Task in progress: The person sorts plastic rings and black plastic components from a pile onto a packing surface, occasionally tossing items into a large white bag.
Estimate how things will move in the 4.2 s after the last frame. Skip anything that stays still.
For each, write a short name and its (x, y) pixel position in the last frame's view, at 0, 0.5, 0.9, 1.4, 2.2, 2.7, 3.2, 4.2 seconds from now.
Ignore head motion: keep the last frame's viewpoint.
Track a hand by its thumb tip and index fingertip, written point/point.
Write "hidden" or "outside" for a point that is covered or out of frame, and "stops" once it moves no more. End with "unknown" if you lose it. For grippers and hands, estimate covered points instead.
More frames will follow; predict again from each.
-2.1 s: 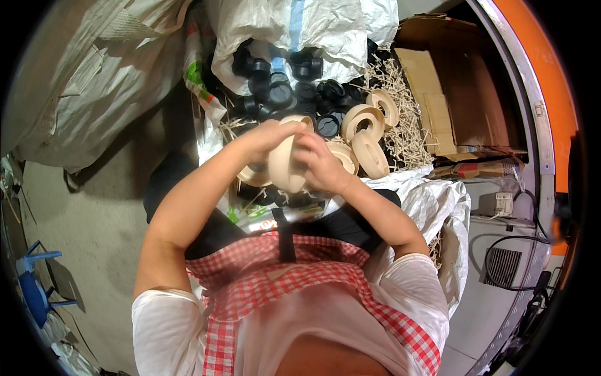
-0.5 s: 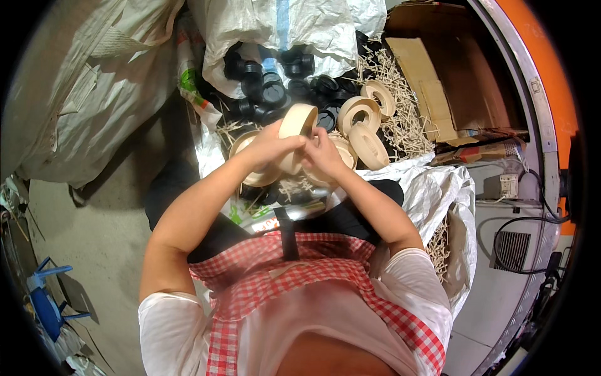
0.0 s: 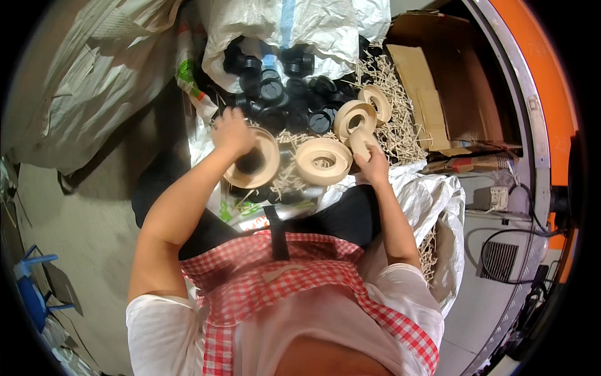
beige plastic ring: (364, 147) (271, 97) (280, 106) (287, 136) (292, 128) (283, 130) (284, 132) (251, 164)
beige plastic ring: (323, 161) (323, 161) (323, 161) (323, 161) (323, 161) (323, 161) (323, 161) (318, 148)
black plastic cap: (319, 122) (316, 122) (311, 115) hidden hidden hidden hidden (251, 166)
left hand: (257, 130)/(241, 116) (284, 97)/(277, 86) (294, 111)/(291, 99) (303, 116)/(305, 116) (302, 138)/(305, 121) (300, 130)/(298, 122) (301, 134)/(297, 126) (252, 138)/(246, 132)
right hand: (355, 155)/(367, 144) (315, 121)/(322, 100) (321, 106)/(319, 98) (300, 151)/(296, 124) (310, 119)/(292, 123) (302, 126)/(294, 127) (297, 133)/(304, 123) (306, 158)/(310, 140)

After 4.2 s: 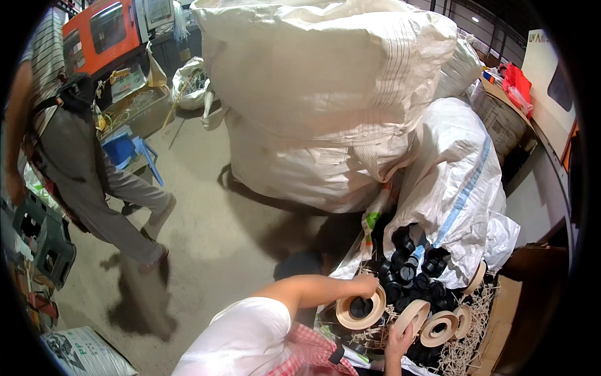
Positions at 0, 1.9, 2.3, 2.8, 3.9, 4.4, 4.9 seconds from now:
beige plastic ring: (411, 321) (399, 304) (395, 302) (394, 305) (407, 294) (392, 299) (374, 315)
beige plastic ring: (439, 328) (439, 328) (439, 328) (439, 328) (439, 328) (440, 324) (413, 285)
black plastic cap: hidden hidden hidden hidden hidden (387, 302) (360, 327)
left hand: (371, 293)/(371, 286) (411, 308)/(413, 305) (410, 299)/(405, 300) (411, 299)/(406, 301) (408, 303)/(407, 298) (395, 284)/(395, 283) (415, 289)/(414, 285)
right hand: (393, 328)/(404, 319) (391, 319)/(405, 306) (388, 320)/(402, 299) (390, 320)/(404, 304) (400, 313)/(408, 303) (421, 322)/(442, 319) (390, 305)/(405, 290)

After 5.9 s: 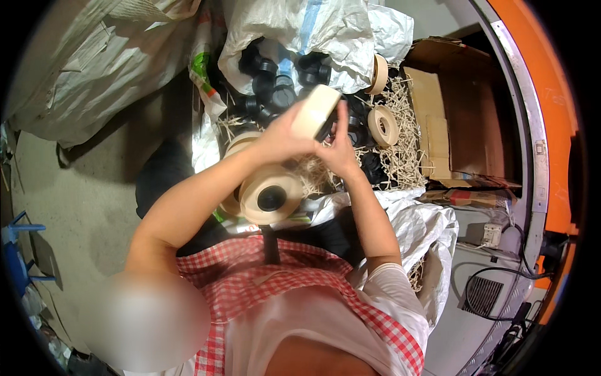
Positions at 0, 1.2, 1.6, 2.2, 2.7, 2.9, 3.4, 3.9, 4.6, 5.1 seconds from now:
beige plastic ring: (312, 120) (300, 136) (297, 137) (299, 122) (290, 181) (267, 195) (265, 200) stops
beige plastic ring: (383, 126) (383, 126) (383, 126) (383, 126) (383, 124) (385, 128) (354, 103) (312, 121) (308, 111) (303, 108)
black plastic cap: (327, 127) (313, 144) (309, 153) (303, 170) (297, 183) (268, 202) stops
black plastic cap: hidden hidden hidden (350, 136) (350, 136) (350, 136) (342, 129) (325, 124) (322, 114) (317, 118)
left hand: (318, 143)/(314, 100) (314, 141)/(319, 123) (313, 140)/(316, 122) (311, 136)/(309, 115) (298, 162)/(300, 146) (290, 189)/(283, 176) (306, 114)/(298, 106) (320, 130)/(320, 102) (317, 134)/(319, 111) (313, 133)/(311, 105)
right hand: (306, 142)/(337, 103) (321, 144)/(316, 125) (304, 152)/(310, 121) (304, 145)/(319, 112) (359, 130)/(375, 117) (361, 139)/(383, 123) (353, 134)/(356, 116) (333, 116)/(334, 110) (314, 129)/(325, 108) (309, 127)/(317, 122)

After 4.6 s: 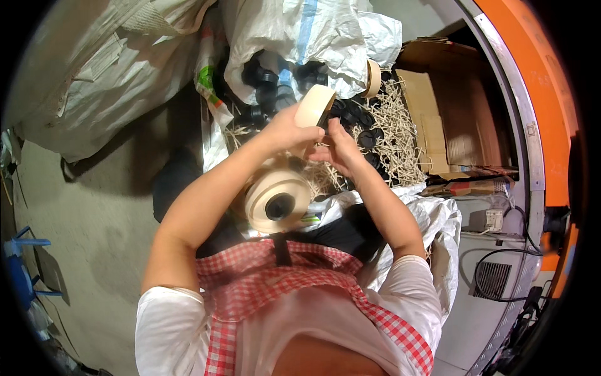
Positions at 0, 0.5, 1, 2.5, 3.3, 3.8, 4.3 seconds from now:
beige plastic ring: (313, 115) (308, 113) (309, 204) (269, 206) (274, 200) (281, 215) (291, 206)
black plastic cap: (325, 118) (319, 123) (315, 212) hidden hidden hidden (273, 172)
left hand: (323, 134)/(322, 114) (319, 135)/(315, 109) (275, 150)/(261, 127) unknown
right hand: (319, 131)/(327, 112) (314, 130)/(319, 127) (304, 221)/(315, 190) (280, 131)/(270, 108) (251, 194)/(249, 180) (261, 197)/(256, 190) (265, 207)/(261, 197)

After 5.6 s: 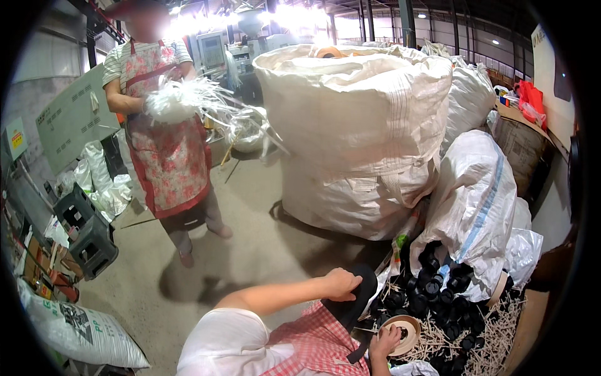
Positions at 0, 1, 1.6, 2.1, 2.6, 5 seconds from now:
left hand: (352, 298)/(352, 283) (274, 138)/(254, 126) (336, 275)/(340, 258) (331, 281)/(338, 265) (289, 154)/(280, 141) unknown

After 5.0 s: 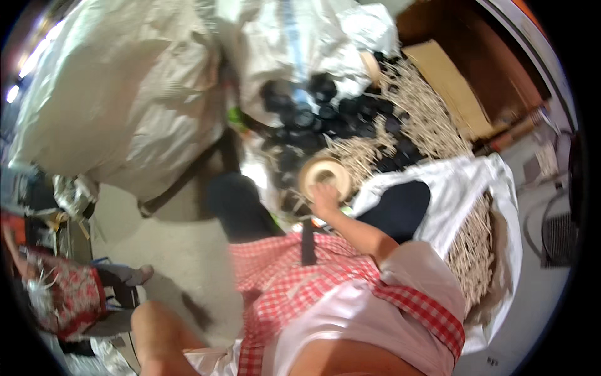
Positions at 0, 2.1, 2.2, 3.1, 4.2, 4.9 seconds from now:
beige plastic ring: (325, 180) (339, 174) (341, 173) (262, 130) (242, 58) outside
right hand: (313, 206)/(313, 190) (330, 184)/(331, 175) (329, 184)/(332, 175) (311, 135)/(319, 117) (328, 203)/(339, 191) (340, 188)/(348, 172)

